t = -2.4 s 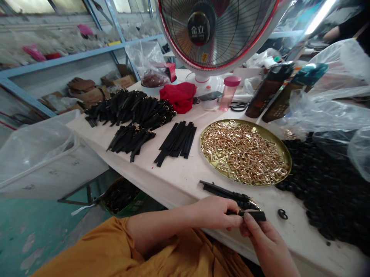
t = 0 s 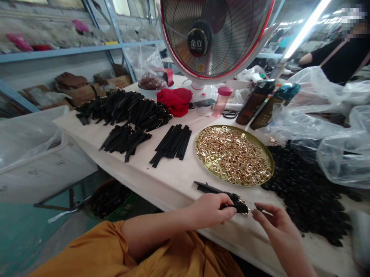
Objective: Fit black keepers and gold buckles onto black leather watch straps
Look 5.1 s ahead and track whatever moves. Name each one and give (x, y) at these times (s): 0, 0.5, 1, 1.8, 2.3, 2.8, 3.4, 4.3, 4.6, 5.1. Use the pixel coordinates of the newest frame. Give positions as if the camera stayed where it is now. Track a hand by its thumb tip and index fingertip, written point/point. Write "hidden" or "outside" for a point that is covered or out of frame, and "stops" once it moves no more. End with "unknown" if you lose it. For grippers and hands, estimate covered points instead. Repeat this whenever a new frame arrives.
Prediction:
black leather watch strap: (228, 206) (231, 205) (228, 205) (227, 212) (228, 210) (228, 211) (228, 214) (233, 215) (233, 219) (231, 219)
gold buckle: hidden hidden hidden hidden hidden hidden (229, 215) (233, 216) (234, 217) (249, 219)
black keeper loop: (260, 208) (246, 205) (242, 207) (238, 213) (238, 210) (234, 213) hidden hidden hidden hidden
left hand: (235, 213)/(233, 213) (237, 207)/(237, 208) (232, 209)/(232, 209) (227, 216)/(228, 219) (232, 214)/(232, 216) (231, 218)/(230, 217) (225, 221)/(234, 205) (230, 218)/(230, 215) (232, 222)/(228, 218) (234, 228)/(229, 217)
right hand: (254, 211)/(258, 207) (246, 208)/(244, 203) (246, 208)/(243, 208) (243, 212)/(238, 210) (243, 210)/(240, 212) (238, 215)/(237, 216) (237, 215)/(234, 211) unknown

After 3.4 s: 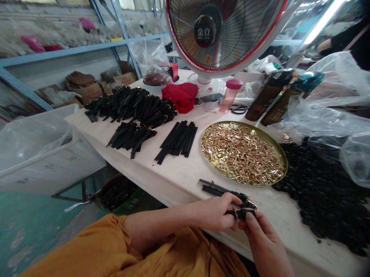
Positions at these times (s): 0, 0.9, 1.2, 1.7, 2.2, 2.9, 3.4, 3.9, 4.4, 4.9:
black leather watch strap: (235, 213) (241, 215) (240, 219) (238, 218) (236, 219) (238, 241) (239, 242) (237, 231) stops
gold buckle: (236, 215) (240, 215) (241, 217) (258, 219) (260, 226) (259, 249) (264, 253) (260, 244) (261, 242) (262, 246)
left hand: (231, 220)/(242, 205) (238, 218)/(237, 215) (240, 222)/(235, 217) (241, 229)/(236, 217) (232, 226)/(236, 228) (233, 242)/(240, 243) (233, 239)/(242, 232) (231, 231)/(239, 223) (232, 231)/(230, 239) (234, 240)/(227, 243)

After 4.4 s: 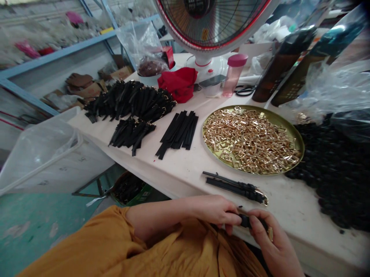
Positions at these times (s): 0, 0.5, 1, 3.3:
black leather watch strap: (245, 221) (245, 224) (248, 226) (246, 213)
gold buckle: (270, 232) (271, 238) (276, 240) hidden
left hand: (239, 224)/(236, 231) (240, 232)/(233, 235) (240, 227)/(232, 237) (247, 224)/(235, 220)
right hand: (251, 218)/(247, 217) (251, 222)/(247, 215) (254, 223)/(248, 215) (258, 211)/(252, 200)

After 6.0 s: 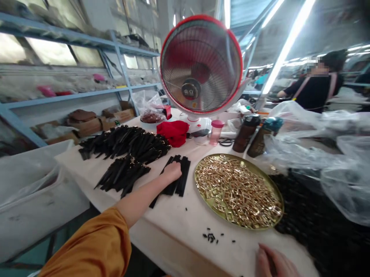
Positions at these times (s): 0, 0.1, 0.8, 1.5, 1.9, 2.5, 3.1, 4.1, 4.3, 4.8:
black leather watch strap: hidden hidden (248, 266) outside outside (249, 238) outside outside outside outside
black keeper loop: hidden hidden hidden hidden hidden hidden (273, 256) (280, 268) (275, 268) (263, 276)
left hand: (184, 170)/(181, 167) (183, 169)/(180, 167) (247, 252)/(249, 241) (261, 261)/(261, 251) (271, 273)/(273, 261) (244, 243)/(241, 234) outside outside/(264, 266) outside/(264, 272) outside

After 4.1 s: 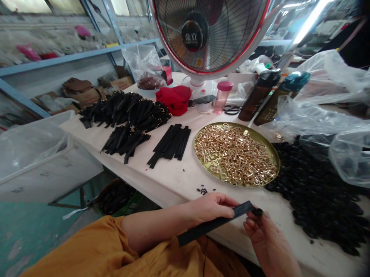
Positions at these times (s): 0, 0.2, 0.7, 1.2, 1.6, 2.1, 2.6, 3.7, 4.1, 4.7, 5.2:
black leather watch strap: (216, 222) (217, 226) (209, 221) (205, 223) (208, 219) (206, 221) (212, 220) (223, 195) (213, 204) (214, 207) (218, 210)
black keeper loop: (258, 212) (254, 212) (242, 218) (237, 219) (243, 215) (240, 223) (241, 216) hidden hidden hidden hidden
gold buckle: hidden hidden hidden hidden hidden hidden hidden (249, 193) (233, 207) (235, 203) (231, 207)
left hand: (234, 219)/(245, 210) (235, 222)/(244, 214) (231, 219)/(227, 223) (228, 221)/(224, 224) (231, 217)/(229, 221) (227, 223)/(225, 227) (231, 225)/(234, 223) (243, 190)/(236, 190) (235, 201)/(226, 204) (231, 203)/(227, 208) (227, 213)/(228, 216)
right hand: (260, 211)/(253, 208) (257, 212)/(250, 210) (246, 215)/(241, 215) (239, 220)/(235, 215) (246, 214)/(238, 215) (242, 220)/(235, 222) (244, 217)/(240, 219) (252, 192)/(248, 195) (233, 206)/(233, 212) (238, 208)/(239, 200) (235, 209)/(234, 204)

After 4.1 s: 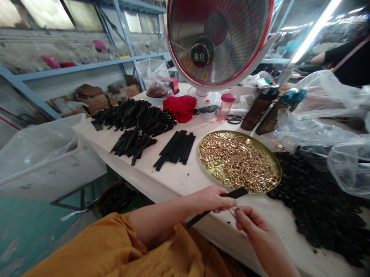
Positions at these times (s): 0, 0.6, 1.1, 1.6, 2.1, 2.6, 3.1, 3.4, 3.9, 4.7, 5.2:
black leather watch strap: (217, 206) (217, 210) (221, 214) (218, 221) (220, 221) (225, 218) (228, 214) (229, 209) stops
black keeper loop: hidden hidden hidden hidden hidden hidden hidden hidden (283, 210) (247, 212) hidden
left hand: (238, 204)/(230, 207) (234, 207)/(230, 212) (230, 217)/(232, 220) (234, 219)/(230, 221) (233, 223)/(230, 223) (231, 221)/(229, 225) (241, 220)/(233, 221) (242, 216)/(243, 219) (246, 213)/(242, 218) (241, 216)/(237, 223) (234, 214)/(243, 207)
right hand: (237, 210)/(236, 216) (241, 212)/(242, 205) (238, 214)/(237, 209) (239, 215)/(238, 224) (235, 218)/(237, 222) (236, 220)/(237, 222) (243, 219)/(239, 220) (285, 215)/(284, 214) (289, 205)/(284, 212) (251, 206)/(248, 208) (243, 209)/(238, 209)

